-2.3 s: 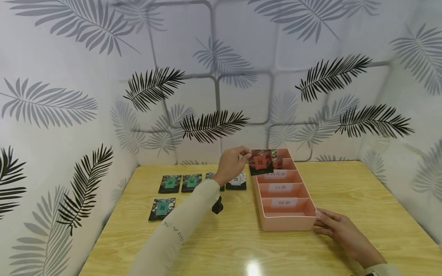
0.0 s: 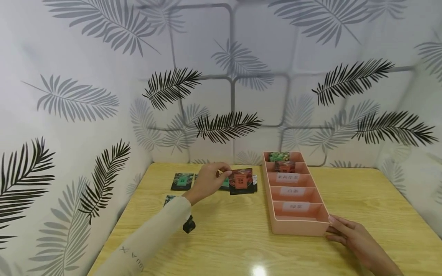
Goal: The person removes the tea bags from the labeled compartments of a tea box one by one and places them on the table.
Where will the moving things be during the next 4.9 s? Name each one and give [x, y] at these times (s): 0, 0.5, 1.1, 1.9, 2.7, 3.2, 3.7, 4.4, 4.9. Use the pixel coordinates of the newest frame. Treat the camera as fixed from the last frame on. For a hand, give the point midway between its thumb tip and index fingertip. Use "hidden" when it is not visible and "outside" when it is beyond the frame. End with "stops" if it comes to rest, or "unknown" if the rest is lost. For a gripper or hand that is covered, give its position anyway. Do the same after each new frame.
red tea bag: [241, 181] [233, 190] [221, 201] [203, 207] stops
left hand: [232, 170] [224, 176] [213, 186] [200, 190] [197, 192] [197, 192] [198, 189] [210, 181] [222, 175]

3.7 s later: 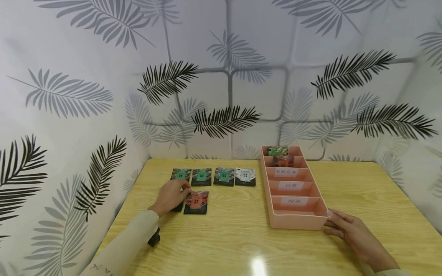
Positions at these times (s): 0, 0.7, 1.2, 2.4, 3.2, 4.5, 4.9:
left hand: [196, 185] [208, 177] [220, 170] [251, 161] [268, 155] [276, 160] [278, 161]

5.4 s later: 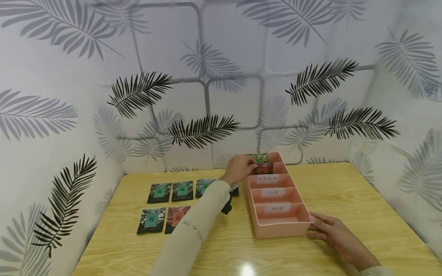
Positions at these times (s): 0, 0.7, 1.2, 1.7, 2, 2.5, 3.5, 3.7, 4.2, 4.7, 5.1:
red tea bag: [262, 169] [258, 167] [256, 165] [249, 171] [243, 175] [233, 181] [221, 196] [220, 200] [212, 207] [207, 212] [206, 213]
left hand: [256, 163] [250, 160] [246, 158] [240, 161] [234, 165] [225, 169] [214, 181] [213, 184] [206, 191] [201, 195] [200, 197]

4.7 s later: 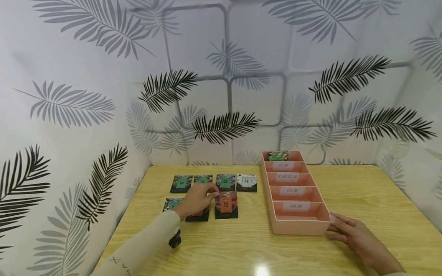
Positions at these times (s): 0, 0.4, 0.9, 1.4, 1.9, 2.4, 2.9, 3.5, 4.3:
left hand: [221, 189] [220, 191] [221, 192] [221, 193] [220, 191] [221, 186] [226, 177] [241, 169] [260, 158]

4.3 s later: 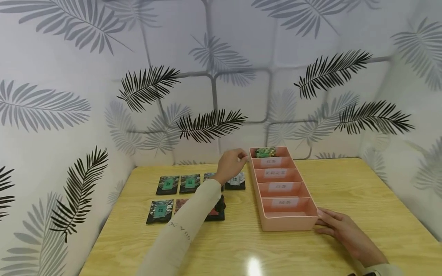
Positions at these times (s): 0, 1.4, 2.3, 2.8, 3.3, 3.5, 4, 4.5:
green tea bag: [265, 153] [265, 153] [266, 153] [265, 153] [262, 152] [261, 151] [261, 152] [256, 157]
left hand: [247, 155] [258, 151] [258, 153] [257, 151] [254, 147] [252, 146] [252, 146] [245, 151]

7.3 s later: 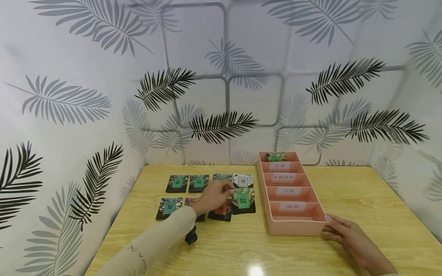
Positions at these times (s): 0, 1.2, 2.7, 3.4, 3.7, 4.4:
green tea bag: [242, 201] [247, 209] stops
left hand: [235, 187] [238, 192] [243, 174] [253, 165] [258, 160] [270, 155]

